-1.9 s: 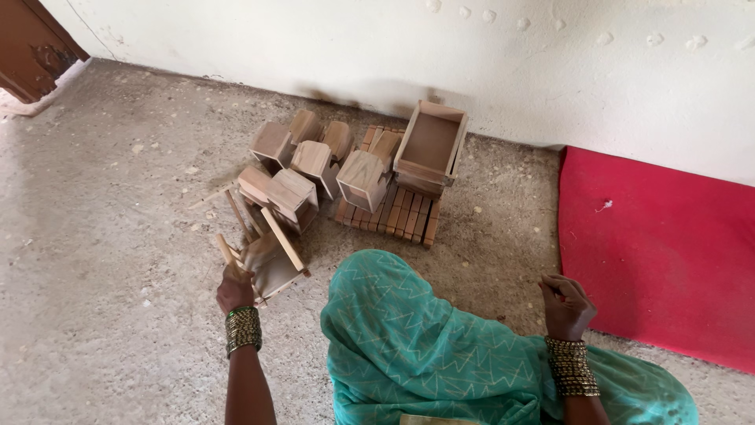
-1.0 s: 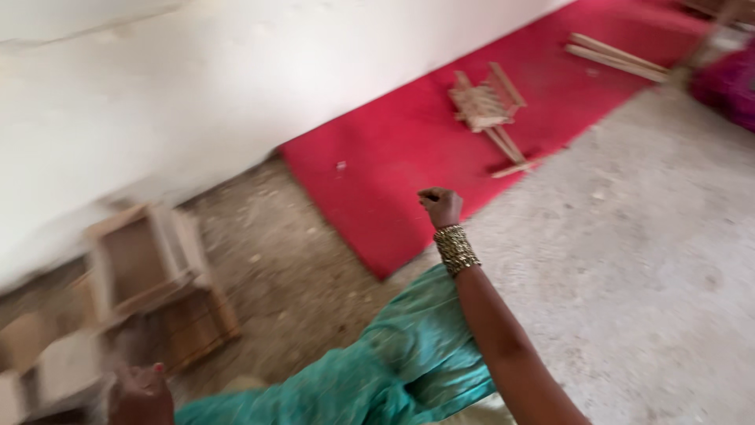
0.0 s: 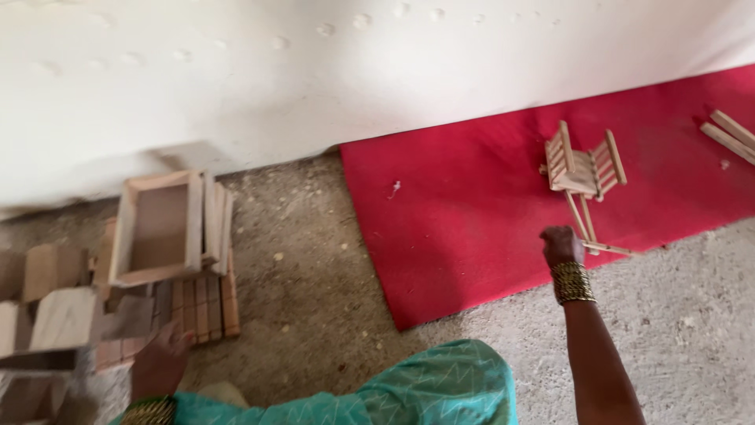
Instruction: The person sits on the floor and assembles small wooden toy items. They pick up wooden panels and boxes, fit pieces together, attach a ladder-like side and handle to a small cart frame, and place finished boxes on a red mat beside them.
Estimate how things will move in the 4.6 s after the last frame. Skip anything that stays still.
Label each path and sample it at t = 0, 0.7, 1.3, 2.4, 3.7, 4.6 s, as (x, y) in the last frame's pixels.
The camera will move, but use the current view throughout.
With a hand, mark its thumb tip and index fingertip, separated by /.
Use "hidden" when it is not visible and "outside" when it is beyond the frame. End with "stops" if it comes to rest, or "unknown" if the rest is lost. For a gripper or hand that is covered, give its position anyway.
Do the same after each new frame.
wooden toy cart with ladder sides: (582, 169) (395, 245) (383, 243) (335, 291) stops
left hand: (191, 329)/(172, 324) (227, 324)/(216, 306) (400, 266)/(387, 239) (301, 262)/(313, 251) (325, 290)/(307, 280) (320, 294)/(307, 285)
right hand: (541, 228)/(537, 232) (313, 227)/(311, 224) (466, 245)/(465, 240) (355, 293)/(351, 288) (329, 316)/(329, 306) (333, 316)/(325, 297)

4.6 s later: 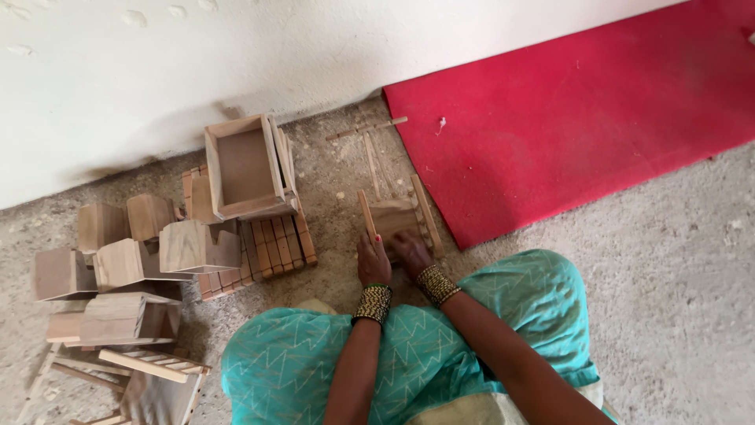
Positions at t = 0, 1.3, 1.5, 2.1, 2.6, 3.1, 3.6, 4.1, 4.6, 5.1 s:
wooden toy cart with ladder sides: (396, 222) (397, 222) (396, 223) (396, 223) (397, 224) (395, 222) (388, 221) (388, 218) (383, 221) (409, 212)
left hand: (378, 231)/(362, 226) (379, 231)/(363, 227) (379, 232)/(363, 227) (380, 235)/(365, 230) (380, 234)/(365, 230) (378, 229)/(363, 226) (389, 232)/(352, 224) (387, 234)/(374, 247) (374, 226)/(368, 251) (397, 233)/(407, 256)
right hand: (391, 250)/(382, 233) (384, 258)/(393, 230) (385, 258)/(395, 225) (401, 250)/(397, 229) (398, 225)/(396, 217) (369, 231)/(369, 225) (400, 255)/(397, 250) (409, 247)/(401, 242) (429, 222)/(424, 215) (449, 211)/(447, 204)

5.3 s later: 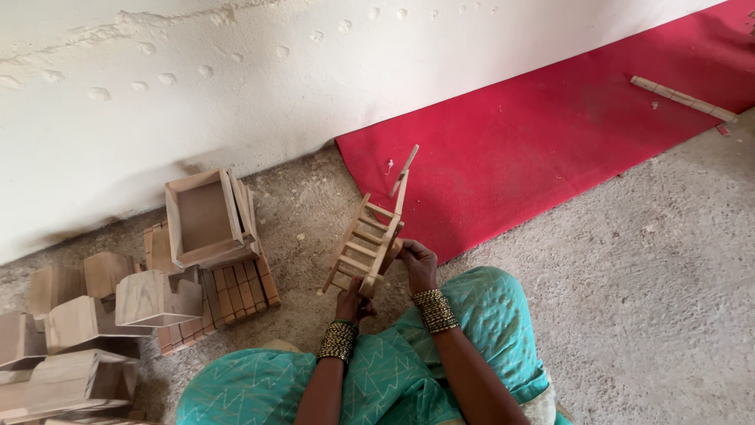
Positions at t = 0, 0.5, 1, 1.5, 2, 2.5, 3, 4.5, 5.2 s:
wooden toy cart with ladder sides: (366, 249) (350, 262) (354, 264) (349, 264) (352, 254) (350, 253) (362, 255) (362, 256) (361, 262)
left hand: (357, 268)/(373, 283) (355, 279)/(370, 293) (381, 303)/(369, 304) (367, 284)/(362, 284) (358, 273)/(358, 272) (352, 266)/(354, 262) (365, 274)/(364, 267) stops
right hand: (399, 246)/(394, 241) (382, 259)/(377, 253) (382, 257)/(377, 251) (382, 257)/(375, 250) (401, 252)/(396, 247) (389, 256)/(383, 252) (367, 276)/(365, 265) (392, 257)/(387, 251) (387, 257)/(384, 257)

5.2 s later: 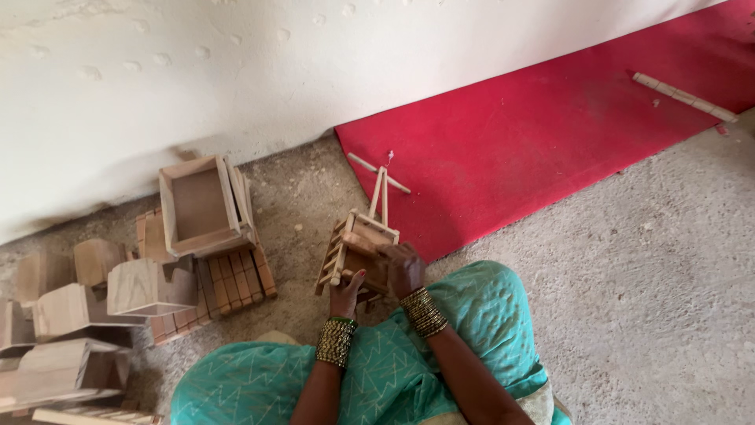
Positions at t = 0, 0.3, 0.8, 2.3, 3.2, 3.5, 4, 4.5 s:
left hand: (363, 268)/(362, 263) (367, 267)/(362, 264) (366, 270)/(366, 266) (364, 269)/(362, 266) (341, 269)/(334, 261) (335, 268)/(327, 261) stops
right hand: (385, 250)/(382, 249) (391, 254)/(385, 247) (380, 257)/(384, 248) (384, 233)/(379, 230) (434, 215)/(432, 214) (407, 230)/(404, 228) (469, 201)/(468, 203) (456, 203)/(451, 206)

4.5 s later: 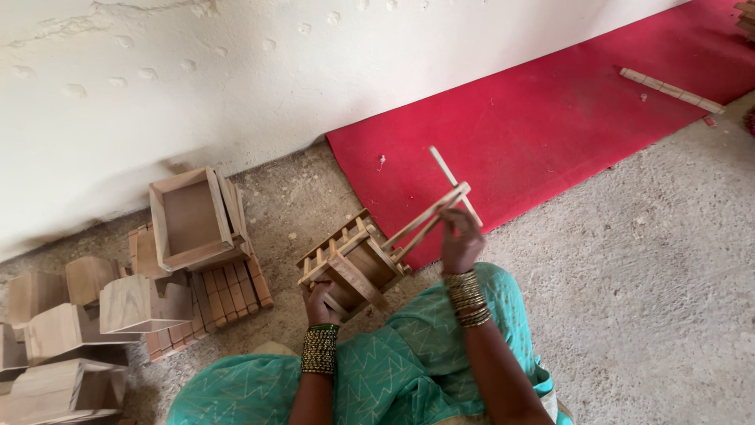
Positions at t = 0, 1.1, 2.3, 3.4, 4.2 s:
wooden toy cart with ladder sides: (352, 267) (337, 250) (201, 262) outside outside
left hand: (328, 278)/(321, 267) (305, 268)/(313, 259) (220, 303)/(220, 315) outside outside
right hand: (449, 205)/(444, 208) (352, 290)/(350, 283) (409, 227)/(410, 223) (407, 229)/(405, 225) (402, 233)/(401, 227)

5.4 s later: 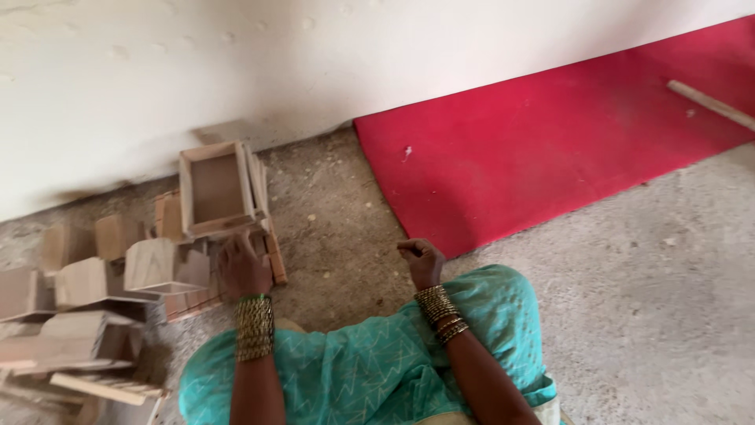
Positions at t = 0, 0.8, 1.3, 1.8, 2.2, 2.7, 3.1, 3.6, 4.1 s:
shallow rectangular wooden box: (216, 189) (217, 192) (276, 214) (346, 261) (355, 263) stops
left hand: (264, 251)/(243, 228) (245, 229)/(234, 216) (264, 249)/(264, 241) (297, 268)/(311, 264) (311, 264)/(325, 258) (306, 266)/(321, 259) (305, 264)/(320, 260) (314, 256)/(329, 256) (316, 257)/(334, 260)
right hand: (401, 249)/(401, 244) (399, 256)/(398, 250) (395, 252)/(395, 249) (383, 259)/(383, 255) (365, 273)/(361, 267) (355, 277)/(352, 273) (370, 257)/(367, 253) (375, 256)/(372, 247) (381, 252)/(379, 248)

